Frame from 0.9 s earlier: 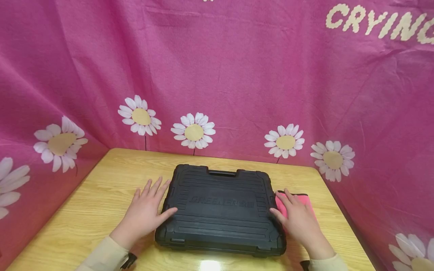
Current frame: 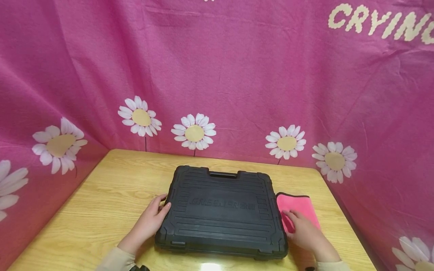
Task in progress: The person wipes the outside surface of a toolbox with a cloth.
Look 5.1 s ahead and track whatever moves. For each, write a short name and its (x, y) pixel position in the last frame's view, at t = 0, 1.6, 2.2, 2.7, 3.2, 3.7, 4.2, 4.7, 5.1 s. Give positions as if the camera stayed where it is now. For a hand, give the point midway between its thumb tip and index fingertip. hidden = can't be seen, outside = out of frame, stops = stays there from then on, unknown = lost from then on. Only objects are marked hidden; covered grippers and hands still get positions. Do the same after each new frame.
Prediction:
pink cloth with black trim: (298, 213) (297, 204) (274, 176) (226, 172) (204, 171) (203, 173) (201, 193) (200, 211) (200, 224)
right hand: (281, 218) (298, 202) (282, 172) (227, 164) (202, 166) (196, 180) (191, 201) (190, 218) (189, 233)

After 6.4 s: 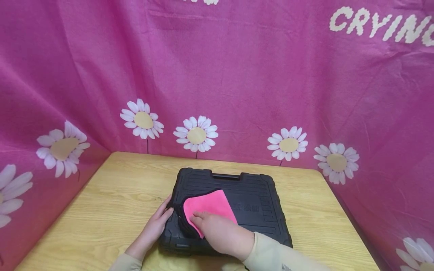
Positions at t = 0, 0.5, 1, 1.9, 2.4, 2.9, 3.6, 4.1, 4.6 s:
pink cloth with black trim: (207, 212) (213, 191) (218, 179) (220, 174) (221, 186) (220, 210) (224, 234) (225, 232) (229, 215)
right hand: (201, 220) (207, 199) (211, 187) (216, 182) (212, 192) (213, 219) (208, 256) (214, 253) (224, 222)

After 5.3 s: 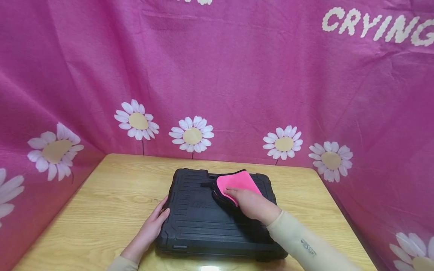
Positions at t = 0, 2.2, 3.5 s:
pink cloth with black trim: (237, 190) (247, 224) (248, 223)
right hand: (232, 193) (233, 246) (237, 234)

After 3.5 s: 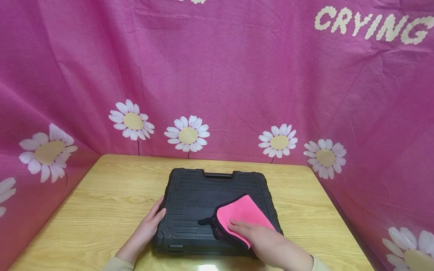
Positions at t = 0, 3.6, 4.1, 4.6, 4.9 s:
pink cloth with black trim: (244, 221) hidden (265, 212) (269, 225) (271, 233)

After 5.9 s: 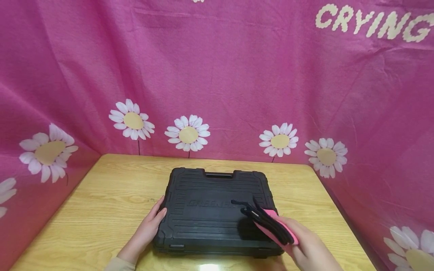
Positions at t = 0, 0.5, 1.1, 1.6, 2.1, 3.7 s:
pink cloth with black trim: (271, 224) (261, 186) (210, 155) (179, 162) (181, 166) (209, 167)
right hand: (272, 224) (274, 172) (216, 144) (186, 160) (191, 166) (214, 169)

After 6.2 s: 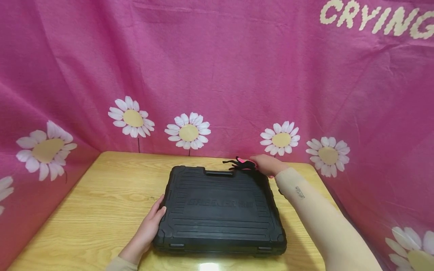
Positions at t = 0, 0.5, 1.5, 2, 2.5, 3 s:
pink cloth with black trim: (249, 165) (259, 169) (271, 183) (280, 200) (288, 221) (291, 235)
right hand: (252, 164) (260, 166) (274, 182) (279, 197) (287, 222) (292, 241)

